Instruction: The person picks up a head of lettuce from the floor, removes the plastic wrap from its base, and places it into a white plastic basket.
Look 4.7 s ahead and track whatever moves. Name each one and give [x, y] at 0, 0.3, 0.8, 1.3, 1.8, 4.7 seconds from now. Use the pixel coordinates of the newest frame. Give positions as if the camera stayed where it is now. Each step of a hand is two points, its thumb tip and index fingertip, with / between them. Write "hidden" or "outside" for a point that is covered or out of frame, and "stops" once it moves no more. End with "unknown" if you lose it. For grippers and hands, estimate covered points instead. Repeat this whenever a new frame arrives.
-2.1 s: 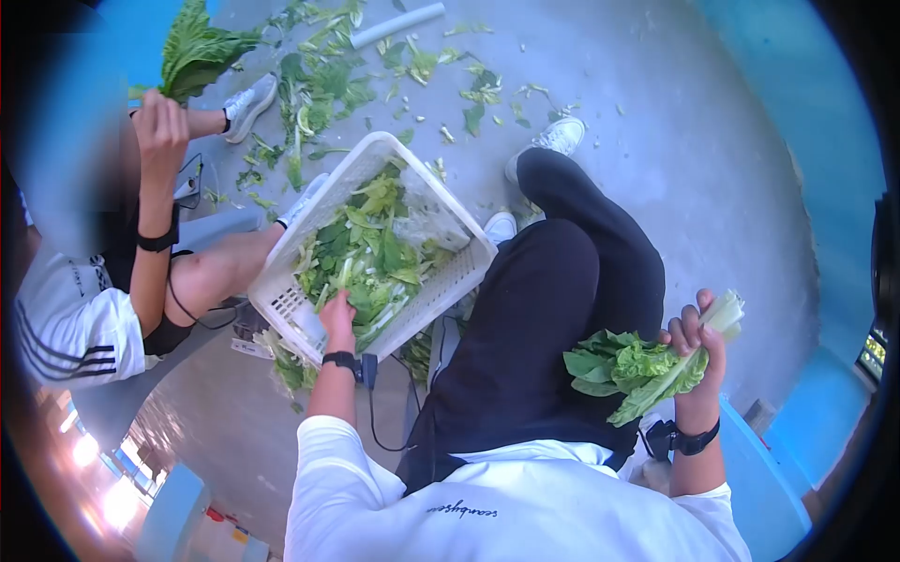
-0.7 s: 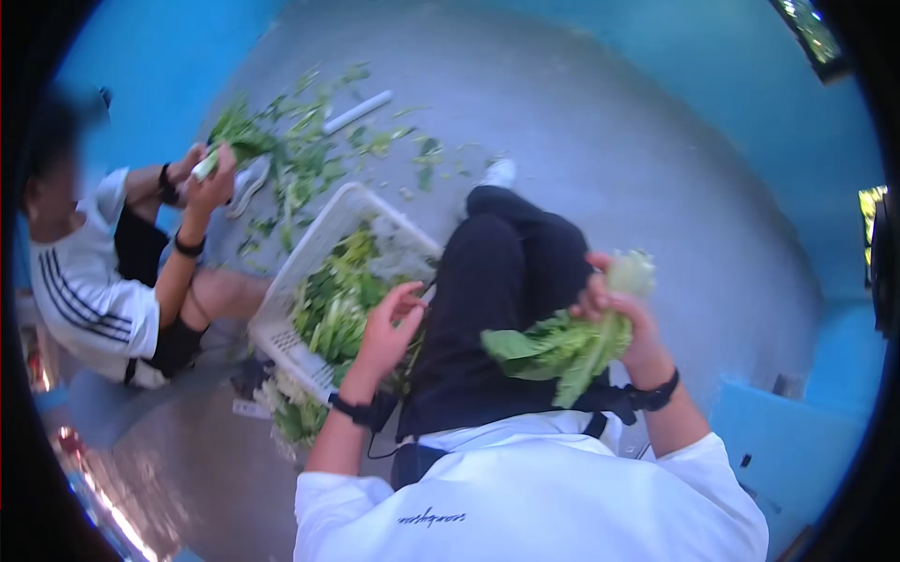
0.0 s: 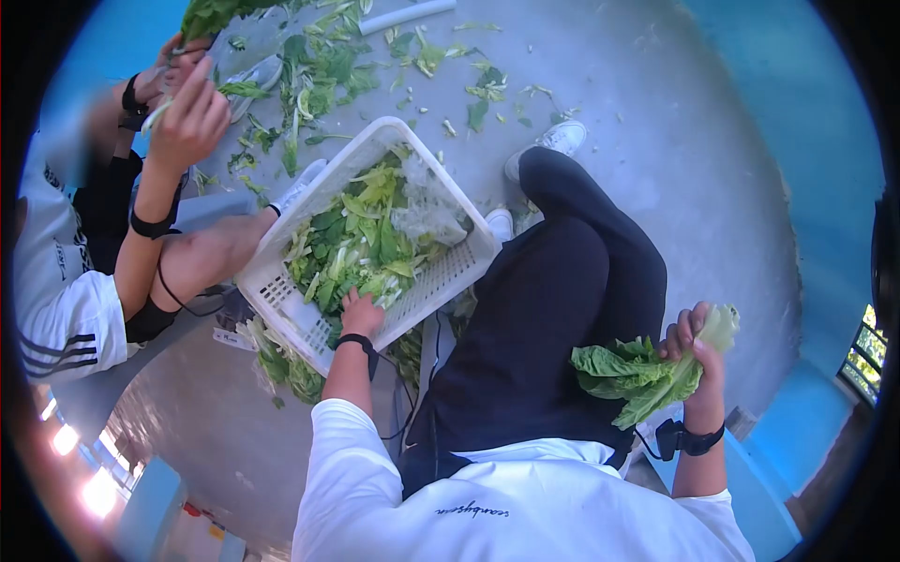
bunch of green lettuce leaves: [661, 371] [658, 343] [662, 361] [663, 405] [667, 442] [637, 475]
left hand: [378, 310]/[370, 297] [381, 305]/[377, 301] [377, 303]/[368, 294] [373, 309]/[367, 307] [346, 333]/[347, 331] [403, 402]/[409, 355]
right hand: [696, 341]/[697, 326] [691, 313]/[690, 301] [698, 336]/[696, 321] [702, 383]/[701, 363] [704, 425]/[705, 401] [662, 454]/[661, 434]

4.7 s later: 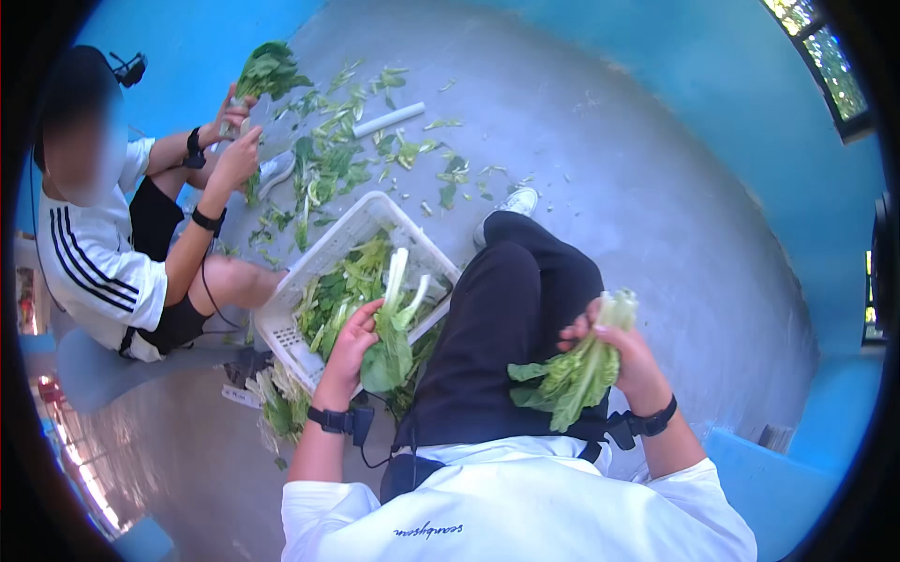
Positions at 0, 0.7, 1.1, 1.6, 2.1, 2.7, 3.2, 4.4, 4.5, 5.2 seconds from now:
bunch of green lettuce leaves: [585, 365] [602, 262] [593, 234] [585, 237] [608, 294] [579, 360] [590, 367] [568, 310] [562, 304] [551, 242]
small yellow-green lettuce leaf: hidden hidden hidden [378, 304] [358, 312] [517, 325] [527, 353] hidden hidden hidden
left hand: [379, 341]/[385, 302] [389, 290]/[390, 282] [388, 313]/[383, 304] [373, 297]/[372, 305] [359, 311]/[359, 307] [517, 325]/[511, 296] [528, 343]/[525, 320] [500, 311]/[511, 282] [443, 284]/[445, 266] [380, 334]/[379, 330]
right hand: [596, 330]/[591, 318] [625, 234]/[620, 224] [618, 208]/[617, 206] [613, 211]/[610, 208] [633, 267]/[622, 253] [577, 348]/[565, 315] [591, 344]/[577, 333] [573, 278]/[572, 267] [579, 270]/[577, 260] [574, 211]/[577, 216]

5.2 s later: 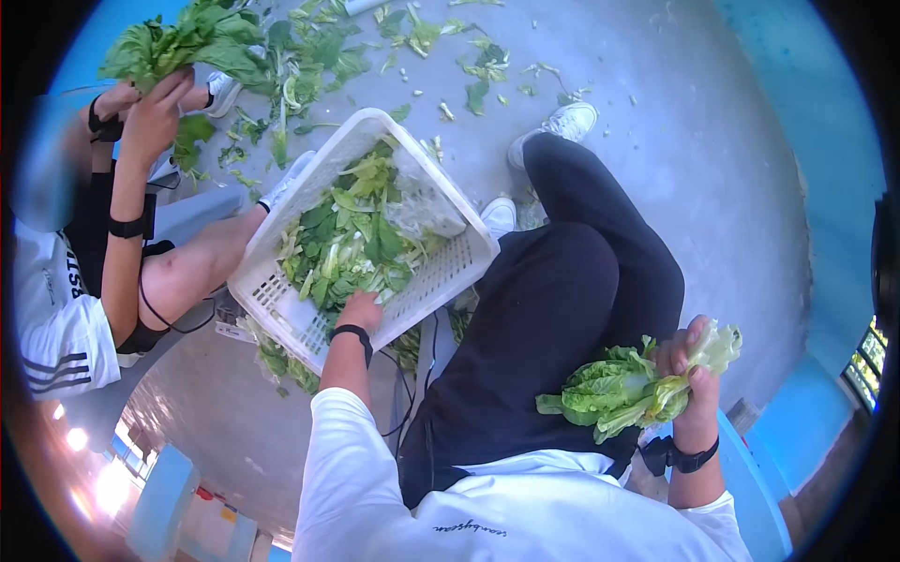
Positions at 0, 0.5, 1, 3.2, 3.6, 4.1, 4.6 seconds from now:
bunch of green lettuce leaves: [644, 385] [639, 401] [622, 509] hidden hidden hidden hidden
left hand: [378, 309]/[376, 297] [374, 310]/[368, 298] [357, 326]/[351, 323] unknown
right hand: [698, 373]/[692, 340] [689, 390]/[684, 351] [669, 516]/[682, 472] unknown

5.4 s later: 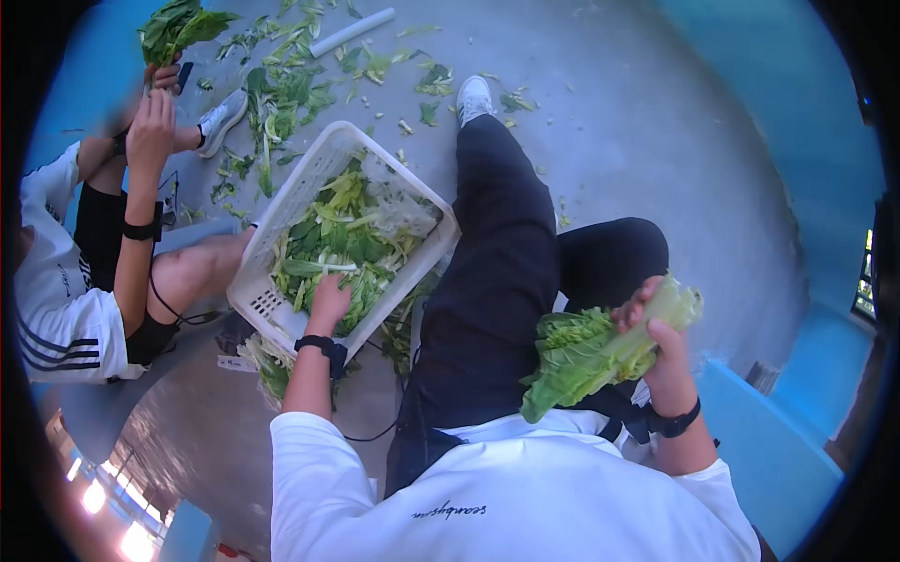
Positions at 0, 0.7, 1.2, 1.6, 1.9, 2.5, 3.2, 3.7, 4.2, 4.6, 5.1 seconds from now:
bunch of green lettuce leaves: [613, 351] [603, 303] [603, 318] [599, 315] [617, 342] [647, 418] [615, 399] [616, 376] [622, 356] [614, 375] [634, 409]
green leaf with white stalk: hidden hidden hidden [345, 268] [351, 270] [354, 297] hidden hidden hidden hidden hidden
green leaf with long stalk: hidden hidden hidden hidden hidden hidden hidden [363, 286] [361, 274] [350, 287] [326, 298]
left hand: [347, 289]/[340, 276] [346, 284]/[344, 279] [348, 295]/[345, 288] [351, 271]/[349, 270] [349, 270]/[351, 266] [347, 290]/[333, 257] [535, 400]/[566, 379] [358, 317]/[352, 301] [364, 296]/[361, 288] [349, 298]/[344, 286] [328, 302]/[319, 292]
right hand: [651, 323]/[645, 291] [647, 276]/[644, 257] [648, 297]/[648, 277] [650, 290]/[650, 270] [666, 326]/[663, 297] [681, 393]/[672, 360] [641, 376]/[636, 343] [660, 352]/[654, 310] [666, 334]/[663, 309] [658, 354]/[652, 326] [684, 388]/[676, 359]

